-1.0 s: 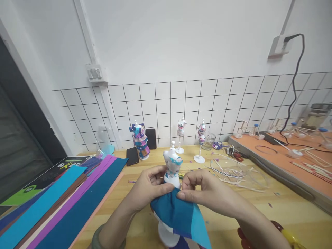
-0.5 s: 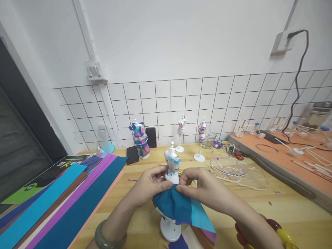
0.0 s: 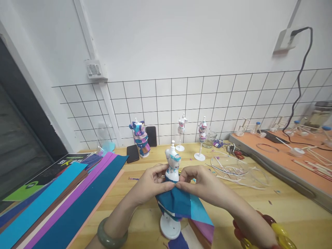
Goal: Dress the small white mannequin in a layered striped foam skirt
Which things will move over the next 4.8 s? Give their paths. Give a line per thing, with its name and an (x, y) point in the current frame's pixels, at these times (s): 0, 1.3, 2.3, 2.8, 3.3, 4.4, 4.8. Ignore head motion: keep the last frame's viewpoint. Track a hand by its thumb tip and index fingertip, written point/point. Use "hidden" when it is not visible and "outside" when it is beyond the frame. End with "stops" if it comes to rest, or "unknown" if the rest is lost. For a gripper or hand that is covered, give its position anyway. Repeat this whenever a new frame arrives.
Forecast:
right hand: (178, 185)/(182, 189) (179, 187)/(176, 191) (177, 183)/(179, 183) (177, 184)/(180, 180) (178, 182)/(181, 180) (183, 192)/(185, 201) (181, 189)/(182, 193)

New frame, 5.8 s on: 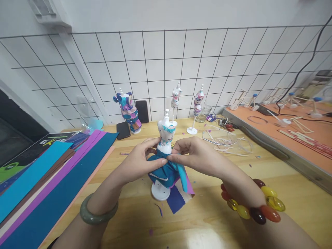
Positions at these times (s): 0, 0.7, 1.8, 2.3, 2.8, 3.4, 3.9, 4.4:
small white mannequin with teal shoulder trim: (164, 154) (161, 154) (163, 160) (163, 161) (163, 161) (164, 162) stops
multicolored striped skirt sheet: (177, 174) (175, 178) (175, 185) stops
left hand: (168, 159)/(172, 139) (165, 154)/(169, 137) (164, 158)/(169, 139) (163, 163)/(168, 140) (164, 163)/(169, 141) (165, 165)/(171, 143) (165, 166)/(171, 145) (164, 162)/(171, 145)
right hand: (170, 157)/(177, 162) (168, 160)/(171, 164) (166, 165)/(181, 172) (168, 164)/(180, 171) (172, 167)/(184, 176) (170, 166)/(177, 174) (172, 164)/(184, 174) (171, 165)/(183, 172)

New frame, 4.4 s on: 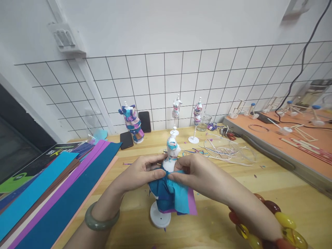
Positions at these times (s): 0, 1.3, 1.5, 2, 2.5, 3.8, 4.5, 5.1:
right hand: (173, 175)/(185, 182) (172, 173)/(181, 179) (171, 173)/(179, 177) (170, 176)/(179, 178) (171, 176)/(181, 178) (172, 171)/(183, 181) (176, 178)/(178, 189) (175, 173)/(180, 181)

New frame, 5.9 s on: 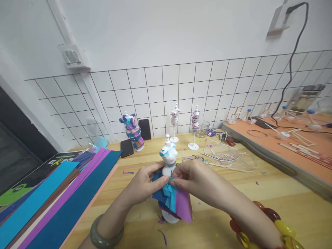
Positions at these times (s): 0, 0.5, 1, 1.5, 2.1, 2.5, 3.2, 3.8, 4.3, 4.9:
small white mannequin with teal shoulder trim: (169, 177) (166, 176) (167, 175) (167, 174) (167, 175) (167, 175) (166, 175) (157, 175) (156, 180) (156, 182)
multicolored striped skirt sheet: (174, 196) (173, 194) (174, 190) (173, 192) (172, 189) (172, 189) (171, 188) (161, 176) (155, 179) (155, 178)
left hand: (170, 177)/(173, 160) (166, 174)/(172, 162) (167, 174)/(175, 164) (166, 174)/(173, 166) (166, 173)/(169, 172) (166, 174)/(169, 171) (166, 171)/(170, 165) (157, 162)/(159, 159) (158, 166)/(161, 166) (159, 169)/(162, 168)
right hand: (176, 180)/(181, 188) (175, 181)/(185, 194) (171, 173)/(175, 170) (173, 178)/(180, 183) (172, 174)/(173, 182) (172, 174)/(174, 182) (173, 176)/(174, 185) (164, 180)/(161, 169) (151, 190)/(156, 195) (152, 192)/(150, 195)

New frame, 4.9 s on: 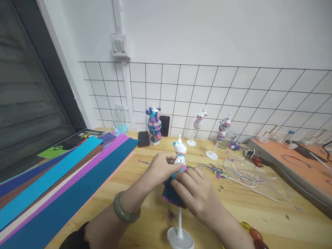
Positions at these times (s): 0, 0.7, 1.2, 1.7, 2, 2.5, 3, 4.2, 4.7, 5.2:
small white mannequin with teal shoulder trim: (180, 177) (184, 173) (189, 174) (191, 174) (190, 173) (191, 173) (191, 173) (188, 167) (190, 169) (190, 169)
multicolored striped skirt sheet: (178, 173) (186, 178) (192, 185) (195, 187) (194, 186) (195, 187) (195, 186) (195, 181) (195, 182) (196, 183)
left hand: (182, 166)/(185, 165) (186, 162)/(187, 156) (190, 168)/(194, 156) (191, 168)/(195, 158) (191, 168)/(195, 158) (192, 169)/(195, 156) (195, 174)/(196, 159) (186, 165)/(190, 153) (192, 167)/(194, 154) (193, 167)/(195, 156)
right hand: (179, 184)/(173, 187) (197, 161)/(195, 161) (201, 173)/(203, 178) (203, 180)/(202, 186) (200, 177)/(203, 183) (199, 173)/(200, 180) (198, 172)/(203, 180) (199, 170)/(199, 179) (199, 168)/(197, 172) (197, 169)/(197, 170)

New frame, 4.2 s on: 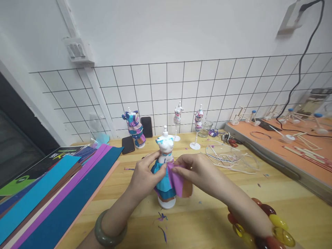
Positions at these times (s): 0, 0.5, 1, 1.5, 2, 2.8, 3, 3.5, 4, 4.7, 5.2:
left hand: (164, 165)/(167, 152) (169, 165)/(170, 152) (170, 165)/(172, 154) (169, 166)/(170, 154) (170, 166)/(171, 156) (168, 166)/(170, 156) (169, 166)/(170, 156) (170, 165)/(170, 157) stops
right hand: (175, 167)/(177, 176) (175, 165)/(175, 169) (174, 167)/(175, 168) (177, 168)/(176, 168) (176, 166)/(179, 166) (177, 166)/(177, 170) (177, 165)/(178, 169) (176, 166)/(177, 169) (177, 167)/(179, 170) (179, 168)/(178, 173) (178, 169)/(179, 173)

